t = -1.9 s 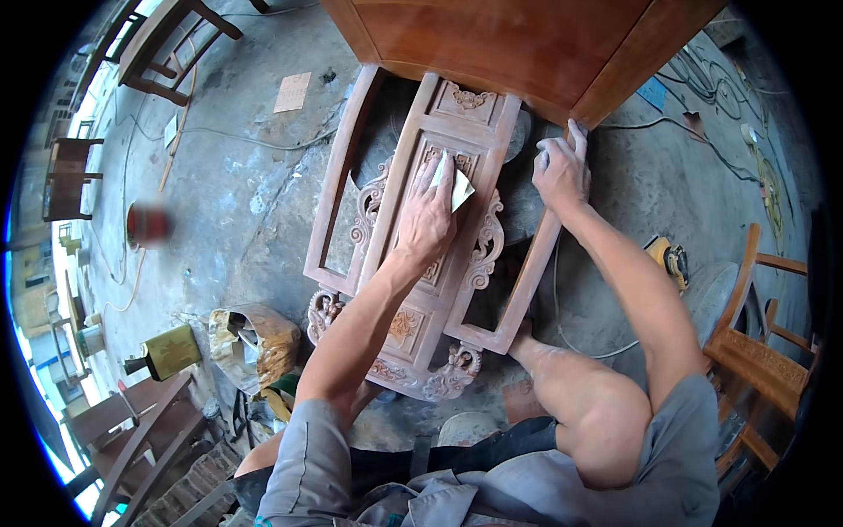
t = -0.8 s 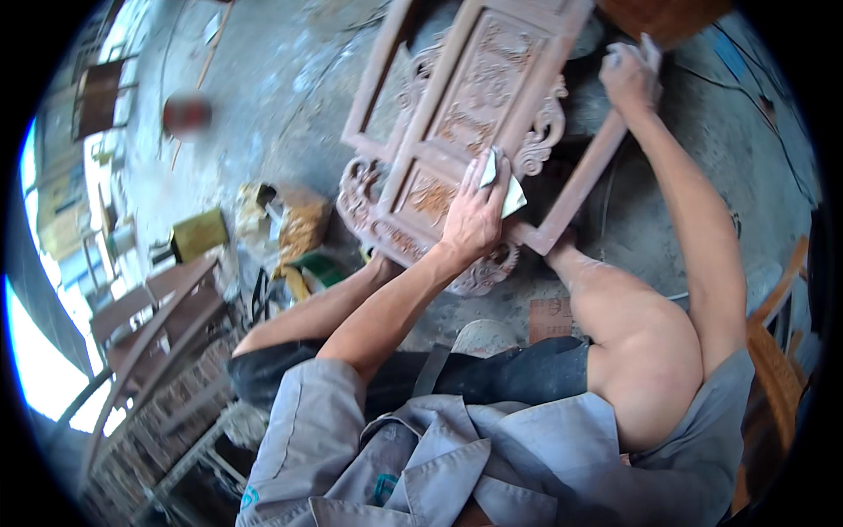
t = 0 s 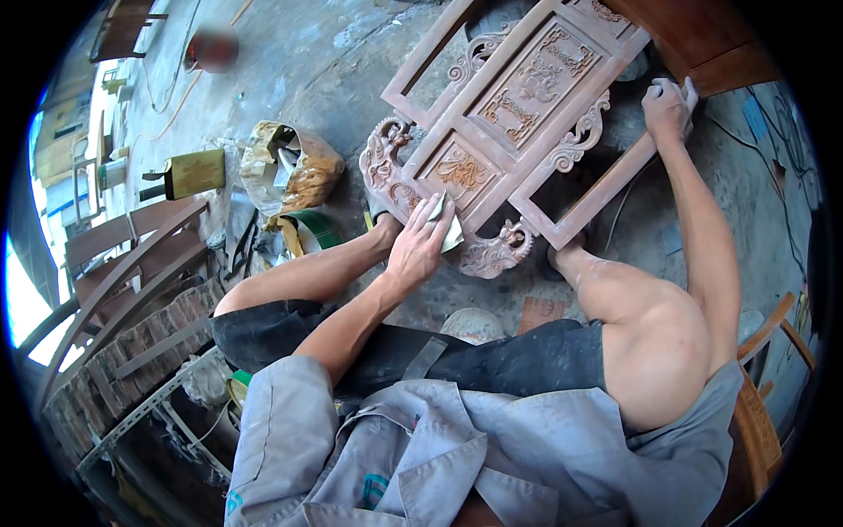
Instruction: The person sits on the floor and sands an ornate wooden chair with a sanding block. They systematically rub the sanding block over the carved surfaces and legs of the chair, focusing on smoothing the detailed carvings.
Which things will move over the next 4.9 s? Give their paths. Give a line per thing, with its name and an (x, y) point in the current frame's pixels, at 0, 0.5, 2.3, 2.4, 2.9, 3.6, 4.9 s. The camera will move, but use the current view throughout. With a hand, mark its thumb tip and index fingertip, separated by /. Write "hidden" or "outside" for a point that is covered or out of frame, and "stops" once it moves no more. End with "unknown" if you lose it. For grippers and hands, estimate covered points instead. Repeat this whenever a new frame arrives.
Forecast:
folded pale sandpaper piece: (447, 227) (455, 211) (476, 237) (470, 243) (479, 284) (502, 268) (481, 274)
left hand: (435, 239)/(449, 197) (439, 221)/(457, 184) (458, 253)/(473, 212) (453, 260)/(475, 224) (469, 293)/(495, 267) (485, 278)/(515, 261) (462, 285)/(496, 268)

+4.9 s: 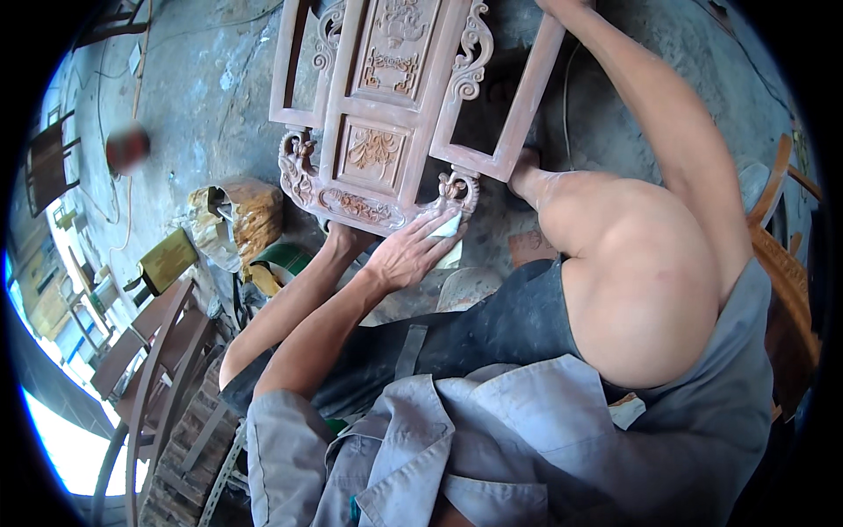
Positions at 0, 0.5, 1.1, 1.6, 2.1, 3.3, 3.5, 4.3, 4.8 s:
folded pale sandpaper piece: (448, 237) (457, 243) (445, 231) (463, 207) (401, 189) (368, 182) (202, 221) (271, 260) (288, 293)
left hand: (433, 257)/(460, 225) (444, 256)/(460, 218) (436, 245)/(449, 201) (450, 238)/(447, 192) (394, 209)/(360, 183) (352, 212)/(354, 185) (203, 246)/(202, 229) (256, 263)/(246, 264) (279, 216)/(277, 210)
right hand: outside outside outside outside outside outside outside (647, 58)/(636, 50) (627, 141)/(616, 131)

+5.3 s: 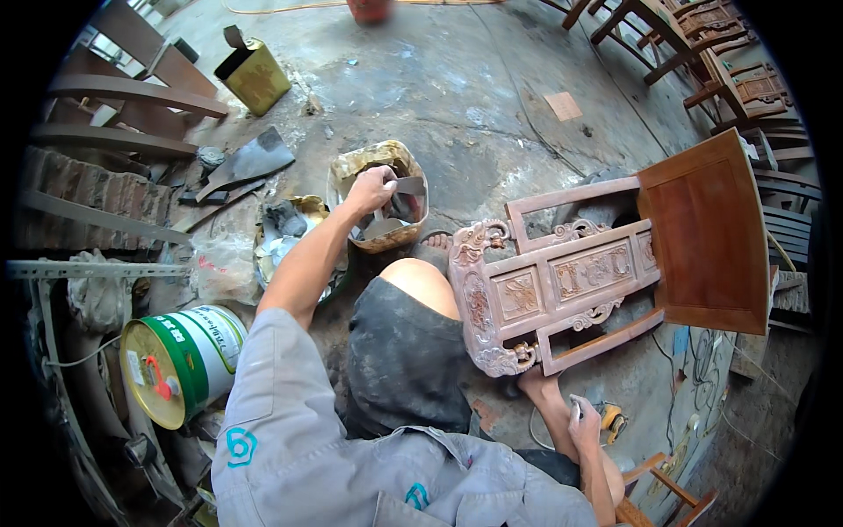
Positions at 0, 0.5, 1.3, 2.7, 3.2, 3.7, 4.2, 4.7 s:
worn blue-grey sandpaper sheet: (406, 186) (465, 212) (610, 360) (351, 285) (282, 261) (282, 254) (282, 254) hidden
rounded light-blue sanding pad: hidden hidden hidden (380, 221) (380, 221) (385, 217) (386, 203) (510, 250)
left hand: (389, 186)/(389, 185) (410, 188)/(416, 187) (509, 273)/(507, 274) (341, 288)/(347, 287) (298, 275)/(289, 264) (373, 213)/(374, 210) (371, 184)/(368, 186) (519, 218)/(512, 213)
right hand: (575, 405)/(572, 395) (552, 328)/(546, 316) (556, 303)/(533, 295) (494, 384)/(487, 386) (487, 387)/(479, 388) (491, 387)/(485, 388) (488, 381)/(480, 380) (554, 281)/(526, 261)

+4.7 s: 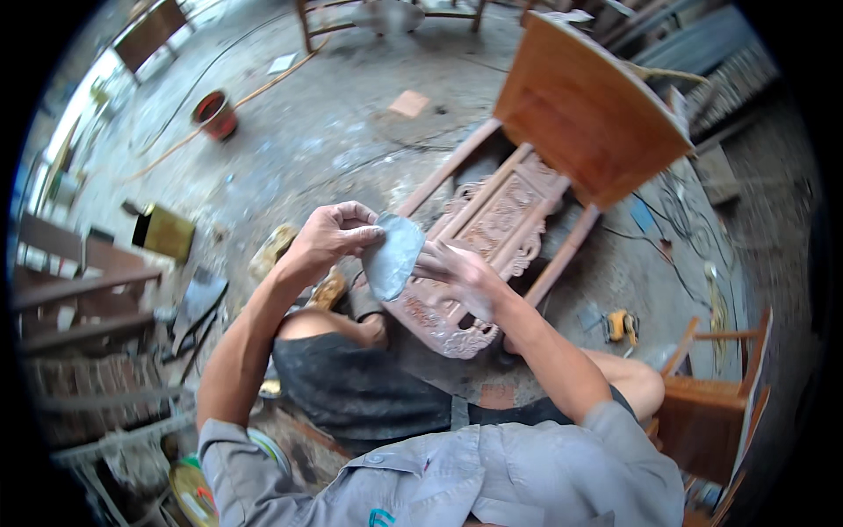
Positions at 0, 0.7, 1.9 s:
rounded light-blue sanding pad: (393, 256) (537, 248) (547, 293)
left hand: (377, 229)/(374, 228) (477, 236)/(493, 240) (524, 310)/(508, 279)
right hand: (440, 256)/(417, 255) (559, 247)/(535, 239) (568, 291)/(553, 301)

